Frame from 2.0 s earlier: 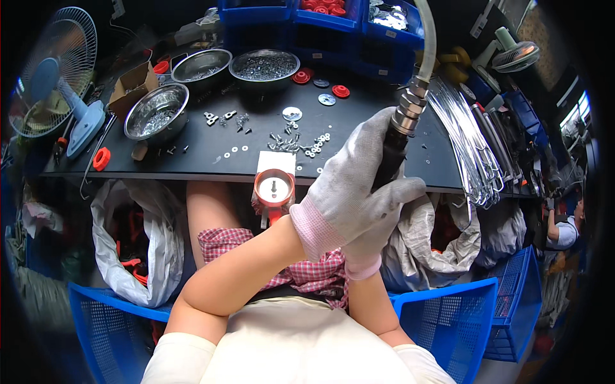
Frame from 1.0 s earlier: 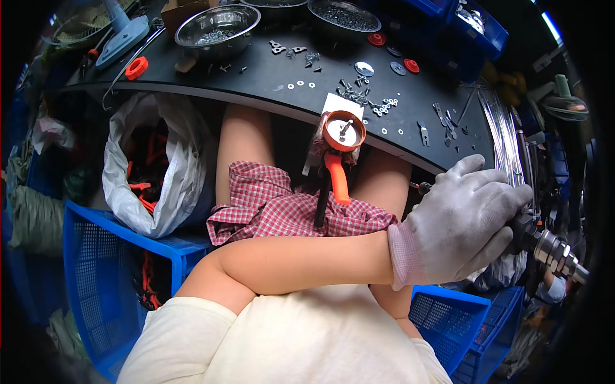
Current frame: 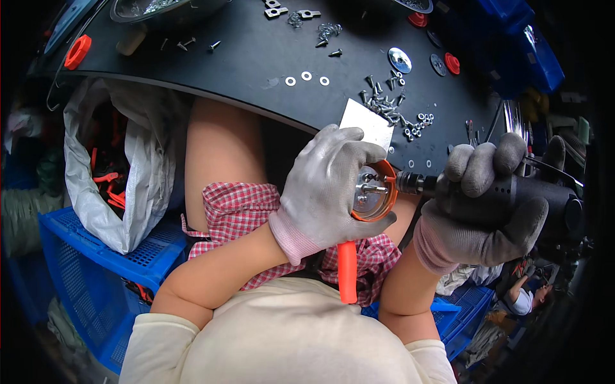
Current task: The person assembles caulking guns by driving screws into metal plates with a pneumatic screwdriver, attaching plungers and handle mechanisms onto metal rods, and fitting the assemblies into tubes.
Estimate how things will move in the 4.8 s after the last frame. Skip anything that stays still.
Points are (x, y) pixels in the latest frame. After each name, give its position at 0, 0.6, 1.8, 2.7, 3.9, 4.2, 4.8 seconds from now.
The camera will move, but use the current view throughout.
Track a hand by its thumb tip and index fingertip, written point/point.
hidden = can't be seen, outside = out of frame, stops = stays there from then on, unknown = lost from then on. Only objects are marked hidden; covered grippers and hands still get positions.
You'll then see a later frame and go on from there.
black pneumatic screwdriver: (500, 202) (517, 200) (500, 263) (500, 241) (507, 282) (526, 273) (529, 215)
orange cap ring: (375, 190) (374, 185) (375, 186) (375, 184) (374, 182) (391, 196) (265, 49)
round metal plunger disc: (369, 192) (370, 187) (370, 187) (371, 184) (370, 181) (383, 192) (263, 50)
black and orange caulking gun handle: (347, 261) (354, 255) (353, 255) (354, 250) (353, 245) stops
left hand: (382, 213)/(376, 152) (382, 207)/(376, 149) (382, 202)/(377, 151) (383, 198)/(376, 147) (385, 196)/(373, 145) (397, 216)/(396, 159) (279, 75)/(261, 20)
right hand: (541, 213)/(521, 159) (544, 185)/(521, 133) (528, 262)/(515, 188) (530, 245)/(518, 186) (531, 256)/(531, 171) (553, 276)/(571, 193) (550, 217)/(548, 194)

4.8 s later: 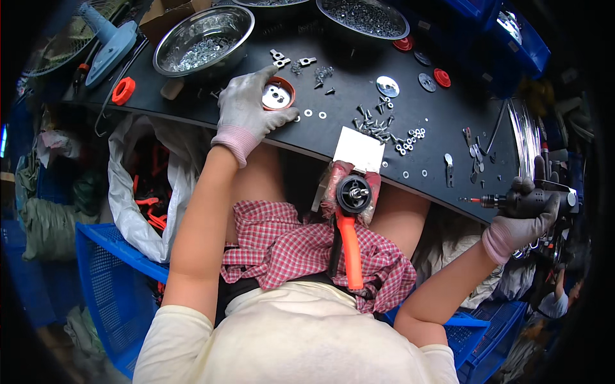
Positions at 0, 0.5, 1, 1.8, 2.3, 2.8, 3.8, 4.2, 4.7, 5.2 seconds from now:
black pneumatic screwdriver: (529, 203) (493, 173) (490, 193) stops
black and orange caulking gun handle: (348, 223) (348, 229) (345, 232) (345, 232) (345, 232) (341, 222) (549, 286) hidden hidden (349, 0)
hooked metal rod: (357, 193) (357, 193) hidden hidden hidden hidden (457, 246) hidden (473, 169) (444, 231)
black rubber O-ring: hidden hidden (368, 186) (425, 167) (426, 172) stops
long metal coil spring: hidden hidden hidden hidden hidden (363, 95) (336, 84) stops
left hand: (290, 115)/(272, 72) (354, 220)/(360, 178) (366, 202)/(364, 183) (352, 197)/(355, 185) (359, 184)/(366, 172) (368, 80)/(347, 64) (385, 258)/(384, 249) (529, 312)/(544, 249) (440, 91)/outside (369, 48)/(364, 18)
right hand: (554, 199)/(548, 177) (489, 181)/(500, 174) (429, 203)/(445, 167) (433, 167)/(444, 156) (357, 220)/(374, 182) (350, 208)/(364, 187) (524, 316)/(547, 306) (440, 281)/(480, 226) (432, 276)/(449, 233) (435, 290)/(445, 264)

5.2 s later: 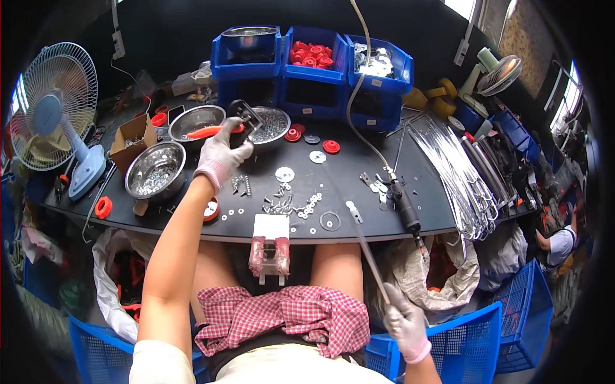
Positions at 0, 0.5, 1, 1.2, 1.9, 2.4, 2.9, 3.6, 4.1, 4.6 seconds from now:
black and orange caulking gun handle: (234, 125) (319, 150) (318, 142) (324, 138) (333, 135) (330, 139) (112, 319) hidden hidden hidden
hooked metal rod: (370, 257) (433, 181) (435, 191) stops
left hand: (258, 152)/(251, 131) (321, 176)/(317, 153) (336, 171)/(325, 146) (336, 152)/(332, 149) (343, 138)/(338, 137) (340, 149)/(332, 142) (137, 328)/(114, 307) (157, 284)/(160, 294) (146, 274)/(147, 278) (179, 331)/(165, 321)
right hand: (391, 306)/(391, 282) (441, 202)/(441, 192) (340, 147)/(329, 152) (341, 148)/(334, 157) (344, 148)/(339, 156) (360, 164)/(365, 164) (383, 153)/(374, 163) (310, 185)/(311, 185) (349, 211)/(355, 211) (197, 321)/(200, 321)

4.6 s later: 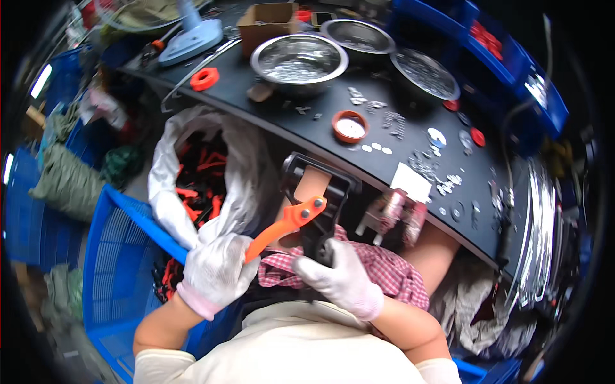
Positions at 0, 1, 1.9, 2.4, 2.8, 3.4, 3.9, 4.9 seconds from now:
black and orange caulking gun handle: (307, 209) (344, 174) (433, 199) (428, 199) (423, 193) (414, 185) (370, 213) (278, 185)
flat metal release lever: hidden hidden (465, 237) (474, 245) (435, 244) (427, 229) (382, 231) (280, 192)
short metal coil spring: hidden hidden (446, 215) (435, 223) (431, 220) hidden hidden hidden
left hand: (256, 258)/(247, 243) (351, 179)/(350, 153) (435, 221)/(435, 191) (428, 221)/(429, 197) (423, 212)/(424, 200) (415, 205)/(419, 188) (384, 267)/(383, 210) (295, 214)/(273, 175)
right hand: (294, 260)/(289, 256) (493, 178)/(496, 184) (448, 220)/(444, 223) (470, 246)/(453, 243) (443, 236)/(454, 194) (445, 215)/(445, 183) (385, 225)/(393, 182) (488, 205)/(488, 206)

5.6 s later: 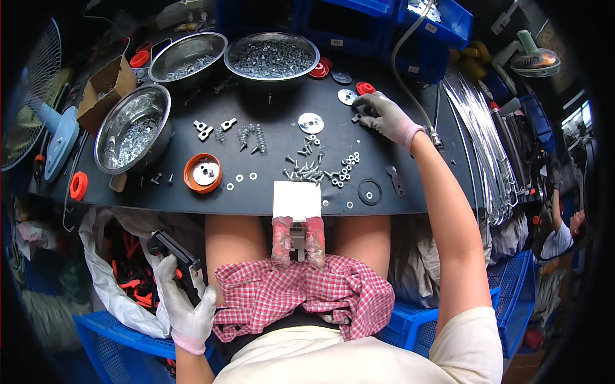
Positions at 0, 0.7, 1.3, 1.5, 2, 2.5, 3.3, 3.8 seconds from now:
black and orange caulking gun handle: (178, 261) (340, 191) (301, 208) (324, 198) (335, 176) (298, 175) (259, 161) (298, 188)
hooked metal rod: (466, 154) (466, 154) (466, 171) (476, 168) (455, 213) (394, 218) (336, 203) (339, 200)
flat metal release lever: (197, 281) (359, 245) (318, 250) (336, 239) (352, 213) (321, 205) (296, 183) (319, 216)
left hand: (201, 290)/(172, 256) (339, 242)/(386, 186) (309, 263)/(325, 213) (325, 250)/(352, 197) (344, 236)/(354, 153) (322, 233)/(313, 136) (288, 202)/(277, 147) (318, 223)/(312, 177)
right hand: (363, 119)/(360, 109) (377, 214)/(374, 209) (467, 186)/(474, 183) (474, 191)/(481, 175) (461, 288)/(474, 251) (444, 286)/(440, 265) (365, 254)/(350, 219) (348, 230)/(337, 201)

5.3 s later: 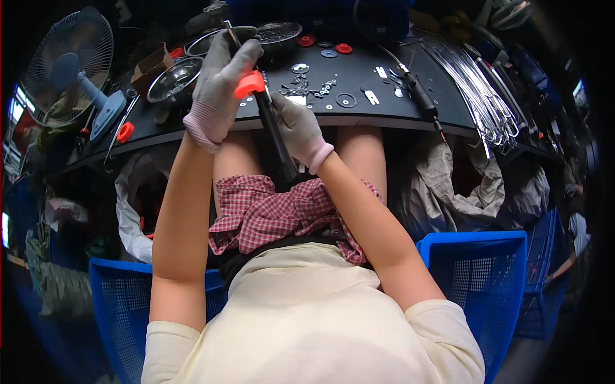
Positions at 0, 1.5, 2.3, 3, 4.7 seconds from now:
orange cap ring: hidden hidden (274, 118) (246, 110) (284, 132)
black and orange caulking gun handle: (258, 91) (282, 183) stops
hooked metal rod: (234, 40) (276, 116) stops
black rubber O-ring: (346, 100) (346, 100) (346, 100) (320, 107) hidden
left hand: (244, 37)/(255, 36) (295, 59)/(306, 46) (291, 130)/(266, 97) (254, 132)/(221, 86) (296, 146)/(286, 110)
right hand: (264, 115)/(263, 107) (321, 65)/(304, 61) (363, 84)/(359, 77) (328, 114)/(326, 102) (382, 96)/(378, 83)

